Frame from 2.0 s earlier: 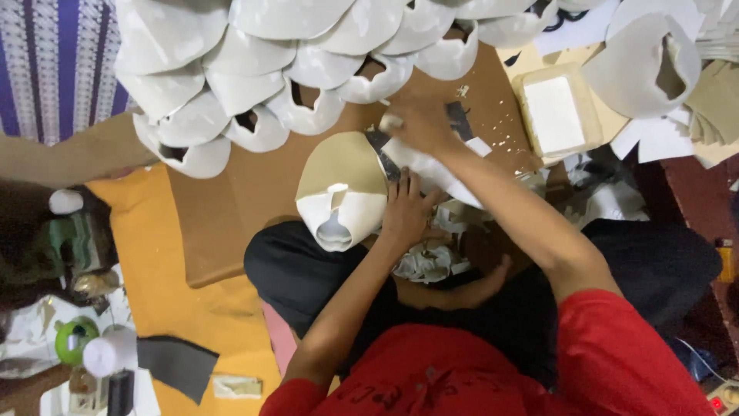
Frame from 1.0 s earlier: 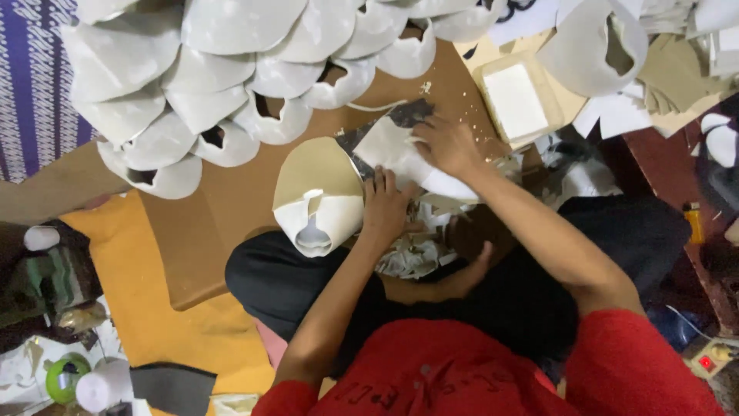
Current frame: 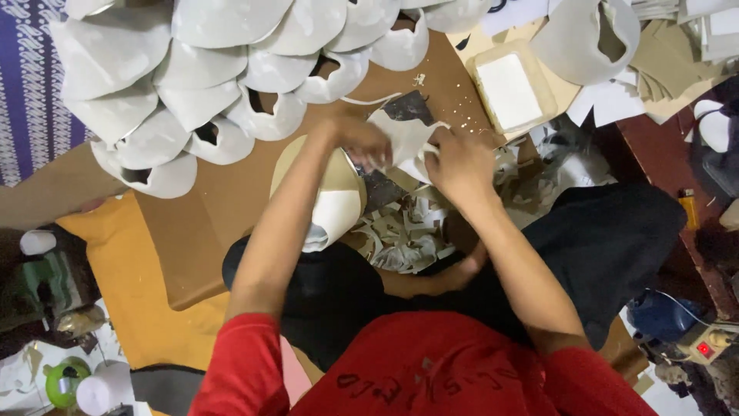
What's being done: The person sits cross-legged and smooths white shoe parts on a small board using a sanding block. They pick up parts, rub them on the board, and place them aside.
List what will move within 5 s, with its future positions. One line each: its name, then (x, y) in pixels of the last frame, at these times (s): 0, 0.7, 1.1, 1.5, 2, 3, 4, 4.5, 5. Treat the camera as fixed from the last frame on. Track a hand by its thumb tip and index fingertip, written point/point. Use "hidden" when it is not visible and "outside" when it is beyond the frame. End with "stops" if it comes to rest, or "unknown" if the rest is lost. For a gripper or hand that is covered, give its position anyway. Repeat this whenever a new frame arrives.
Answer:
small white rubbing pad: (432, 148) (370, 163) (362, 150) (391, 173) (404, 155) (439, 109) (388, 100) (404, 113) (432, 101)
white shoe upper with tan lining: (409, 144) (421, 156) (427, 153) (427, 158) (413, 149) (407, 149) (400, 150) (405, 151) (407, 148)
left hand: (383, 161)/(390, 163) (401, 124)/(402, 122) (413, 117)/(405, 109) (397, 116)/(393, 121) (373, 143)/(389, 133) (402, 188)/(384, 154) stops
right hand: (426, 159)/(434, 148) (370, 170)/(365, 167) (361, 164)/(362, 160) (394, 174)/(392, 176) (399, 160)/(402, 145) (439, 114)/(443, 106) (388, 101)/(390, 96) (412, 119)/(413, 108) (432, 104)/(437, 99)

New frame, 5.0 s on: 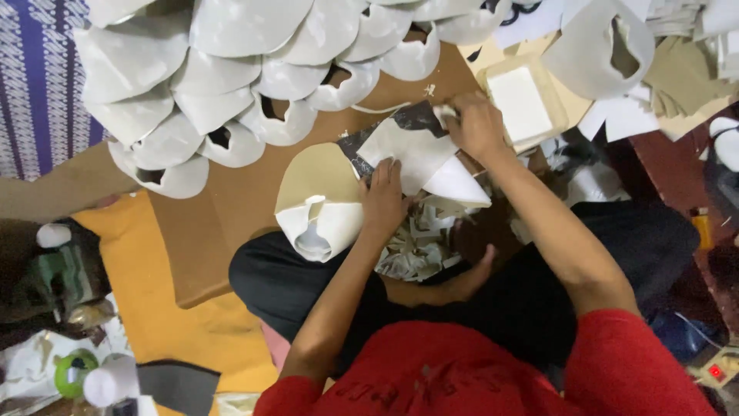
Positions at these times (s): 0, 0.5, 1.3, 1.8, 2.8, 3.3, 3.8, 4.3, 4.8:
small white rubbing pad: (443, 113) (407, 140) (491, 135) (537, 149) (520, 58) (450, 117) (402, 156) (368, 185) (340, 191)
white shoe upper with tan lining: (418, 159) (402, 160) (441, 186) (471, 200) (479, 96) (503, 40) outside outside outside
nested stack of tan and white shoe uppers: (319, 203) (319, 203) (319, 203) (319, 203) (319, 203) (327, 212) (326, 205) (319, 202) (292, 192)
left hand: (411, 199)/(396, 164) (423, 196)/(394, 166) (369, 153)/(402, 136) (426, 156)/(447, 140) (407, 103)/(394, 62) (331, 223)/(298, 189) (320, 223)/(303, 193) (300, 209)/(294, 206) (272, 210)/(264, 198)
right hand: (444, 116)/(448, 111) (411, 138)/(409, 134) (473, 145)/(482, 129) (524, 162)/(532, 138) (516, 64)/(502, 35) unknown

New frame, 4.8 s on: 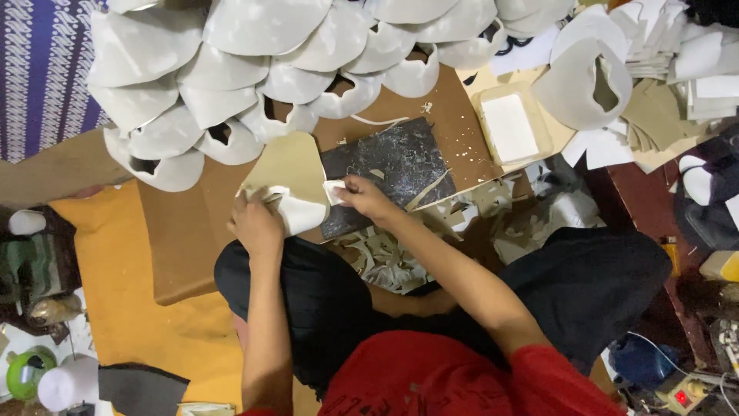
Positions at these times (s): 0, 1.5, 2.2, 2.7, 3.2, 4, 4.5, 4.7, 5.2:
small white rubbing pad: (335, 192) (424, 153) (430, 155) outside (499, 39) (422, 218) (470, 199) (507, 242) (481, 223)
white shoe upper with tan lining: (533, 12) (533, 12) (533, 12) outside (484, 44) (398, 169) (391, 201) (388, 221) (411, 213)
nested stack of tan and white shoe uppers: (289, 187) (375, 140) (390, 146) (403, 141) stops
left hand: (266, 203)/(259, 191) (388, 167)/(362, 150) (356, 179)/(330, 178) (311, 204)/(312, 200) (402, 153)/(302, 92) (392, 176)/(392, 172) (343, 166)/(362, 153) (354, 200)/(378, 171) (382, 172)/(390, 144)
right hand: (331, 188)/(334, 187) (421, 148)/(422, 148) (429, 147)/(438, 142) outside unknown

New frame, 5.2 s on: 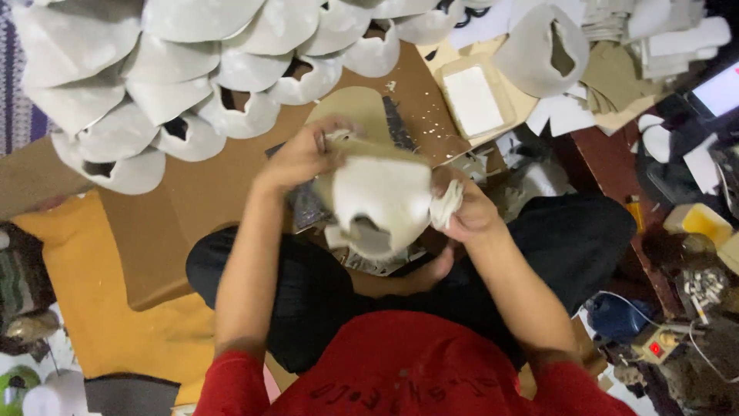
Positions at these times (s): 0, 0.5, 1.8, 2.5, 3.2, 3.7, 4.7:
small white rubbing pad: (447, 203) (442, 186) (397, 147) (383, 146) (381, 145) (376, 149) (475, 83)
white shoe upper with tan lining: (379, 199) (392, 126) (344, 146) (332, 144) (326, 144) (329, 150) (332, 148)
nested stack of tan and white shoe uppers: (349, 121) (349, 121) (345, 155) (333, 151) (327, 151) (329, 155) (332, 154)
left hand: (345, 160)/(351, 131) (302, 157)/(369, 169) (306, 126)/(291, 139) (295, 154)/(282, 157) (288, 148)/(289, 156) (290, 159)/(270, 161) (295, 170)/(282, 158)
right hand: (440, 206)/(439, 198) (450, 147)/(417, 114) (392, 139)/(396, 144) (377, 143)/(384, 143) (373, 143)/(380, 145) (372, 146)/(377, 149) (479, 93)/(484, 85)

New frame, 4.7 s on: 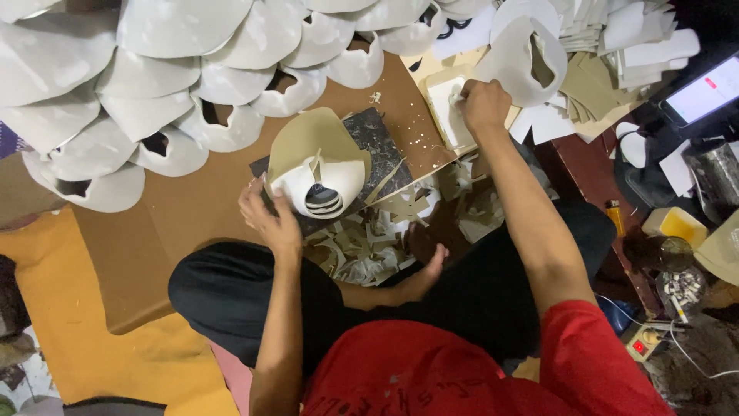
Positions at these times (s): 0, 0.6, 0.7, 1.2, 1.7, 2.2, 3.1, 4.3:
small white rubbing pad: (458, 95) (450, 113) (452, 110) (465, 109) (468, 83) (465, 91) (459, 105) (450, 101)
white shoe upper with tan lining: (318, 165) (317, 164) (313, 161) (297, 175) (280, 179) (280, 179) (280, 179) (272, 183)
nested stack of tan and white shoe uppers: (318, 171) (317, 170) (314, 166) (297, 180) (280, 184) (280, 184) (280, 184) (272, 187)
white shoe upper with rounded toe: (523, 60) (523, 60) (523, 60) (523, 60) (523, 60) (535, 44) (338, 133) (347, 153)
left hand: (280, 189)/(265, 177) (307, 190)/(288, 172) (290, 186)/(277, 170) (296, 196)/(255, 171) (489, 79)/(491, 67) (546, 76)/(550, 70) (343, 177)/(343, 144) (244, 205)/(234, 187)
right hand: (463, 104)/(467, 97) (458, 118)/(462, 112) (460, 116)/(464, 111) (467, 115)/(474, 109) (457, 116)/(461, 108) (473, 103)/(478, 99) (462, 107)/(470, 105) (453, 99)/(462, 95)

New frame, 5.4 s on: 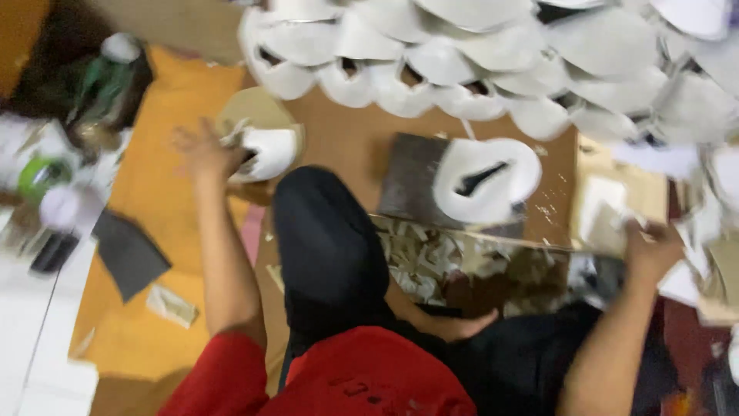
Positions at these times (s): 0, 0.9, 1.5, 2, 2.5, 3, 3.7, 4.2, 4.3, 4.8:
small white rubbing pad: (624, 225) (565, 206) (562, 189) (502, 186) (469, 183) (507, 151) (513, 178) (471, 230) (516, 195) (489, 176)
white shoe upper with rounded toe: (485, 180) (510, 198) (474, 180) (469, 183) (463, 179) (467, 189) (470, 188) (468, 178) (467, 186) (464, 188)
left hand: (250, 153)/(206, 120) (531, 186)/(486, 182) (498, 166)/(458, 161) (472, 191)/(467, 174) (470, 222)/(450, 193) (472, 224)/(449, 194) (463, 229)/(451, 193) stops
right hand: (630, 222)/(644, 227) (573, 205)/(557, 199) (567, 191)/(555, 193) (511, 184)/(510, 184) (473, 185)/(477, 173) (506, 156)/(513, 153) (502, 181)/(512, 177) (476, 210)/(483, 205) (506, 197)/(515, 197) (500, 176)/(506, 174)

